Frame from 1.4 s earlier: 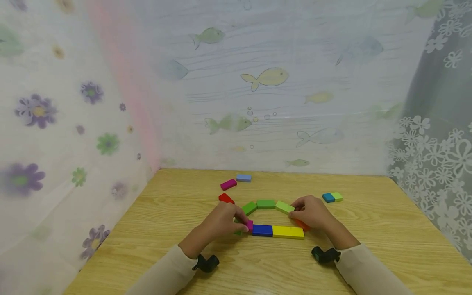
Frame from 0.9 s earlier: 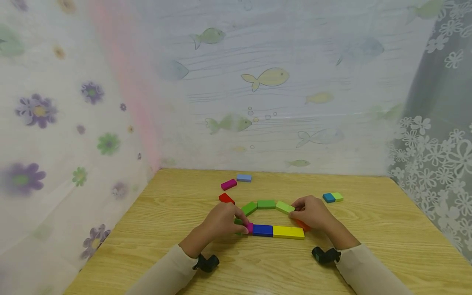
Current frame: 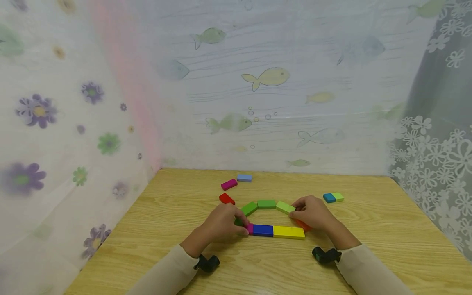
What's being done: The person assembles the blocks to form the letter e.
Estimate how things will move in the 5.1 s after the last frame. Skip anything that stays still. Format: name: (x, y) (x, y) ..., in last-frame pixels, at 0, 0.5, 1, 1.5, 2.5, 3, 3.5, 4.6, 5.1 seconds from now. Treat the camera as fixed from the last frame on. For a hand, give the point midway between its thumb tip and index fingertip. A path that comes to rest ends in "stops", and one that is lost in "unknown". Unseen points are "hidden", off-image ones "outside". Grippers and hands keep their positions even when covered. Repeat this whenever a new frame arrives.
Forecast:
red rectangular block: (227, 199) (227, 199) (227, 199) (227, 199) (227, 199) (227, 200) (227, 200) (233, 217) (236, 230)
left hand: (246, 232) (235, 217) (235, 220) (235, 220) (222, 198) (224, 204) (223, 203) (229, 220) (232, 232)

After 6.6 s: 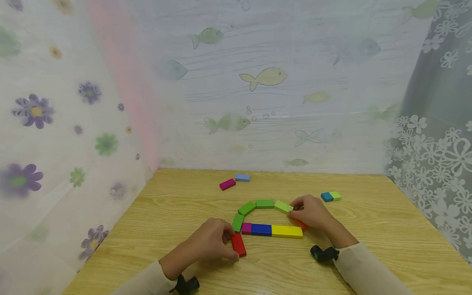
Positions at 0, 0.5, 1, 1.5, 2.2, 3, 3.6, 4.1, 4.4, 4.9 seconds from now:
left hand: (234, 247) (234, 246) (234, 246) (234, 246) (235, 245) (232, 222) (227, 194) (224, 181) stops

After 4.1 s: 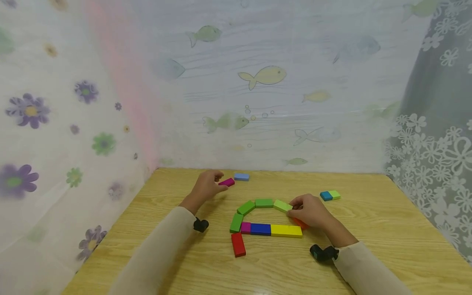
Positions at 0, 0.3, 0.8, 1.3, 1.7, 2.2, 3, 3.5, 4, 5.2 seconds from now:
long magenta block: (227, 183) (227, 183) (228, 182) (227, 183) (229, 181) (229, 181) (233, 193) (238, 206) (248, 220) (254, 252)
left hand: (223, 181) (222, 179) (221, 181) (221, 184) (223, 182) (223, 183) (227, 194) (231, 207) (240, 221) (246, 251)

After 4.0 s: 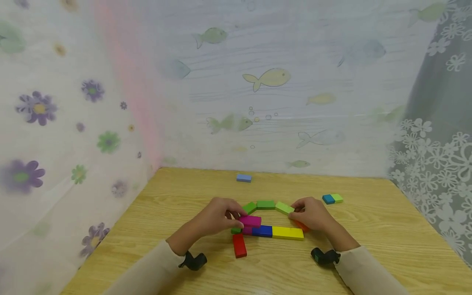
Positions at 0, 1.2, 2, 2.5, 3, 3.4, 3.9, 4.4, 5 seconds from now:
long magenta block: (251, 221) (256, 253) (256, 263) stops
left hand: (242, 222) (248, 253) (249, 260) (248, 261) (248, 261) (249, 261) (249, 236) (248, 202) (246, 182)

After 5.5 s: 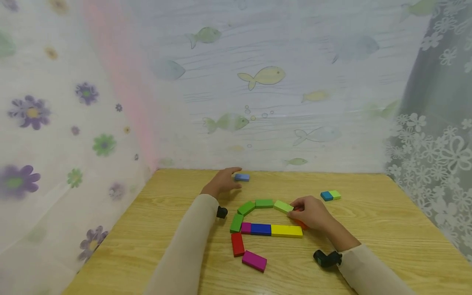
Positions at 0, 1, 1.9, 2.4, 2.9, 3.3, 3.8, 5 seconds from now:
light blue block: (242, 177) (243, 182) (245, 181) (251, 185) (257, 193) (264, 204) (270, 220) (283, 257)
left hand: (239, 178) (238, 184) (239, 182) (244, 186) (250, 195) (256, 207) (263, 222) (275, 261)

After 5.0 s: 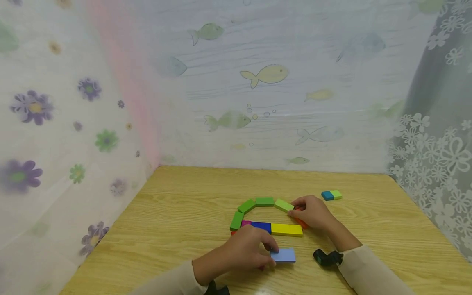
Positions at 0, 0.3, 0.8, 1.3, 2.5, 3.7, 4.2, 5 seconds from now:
light blue block: (283, 256) (282, 263) stops
left hand: (275, 259) (273, 265) stops
right hand: (286, 209) (286, 210) (286, 210) (286, 210) (299, 198) (321, 197) stops

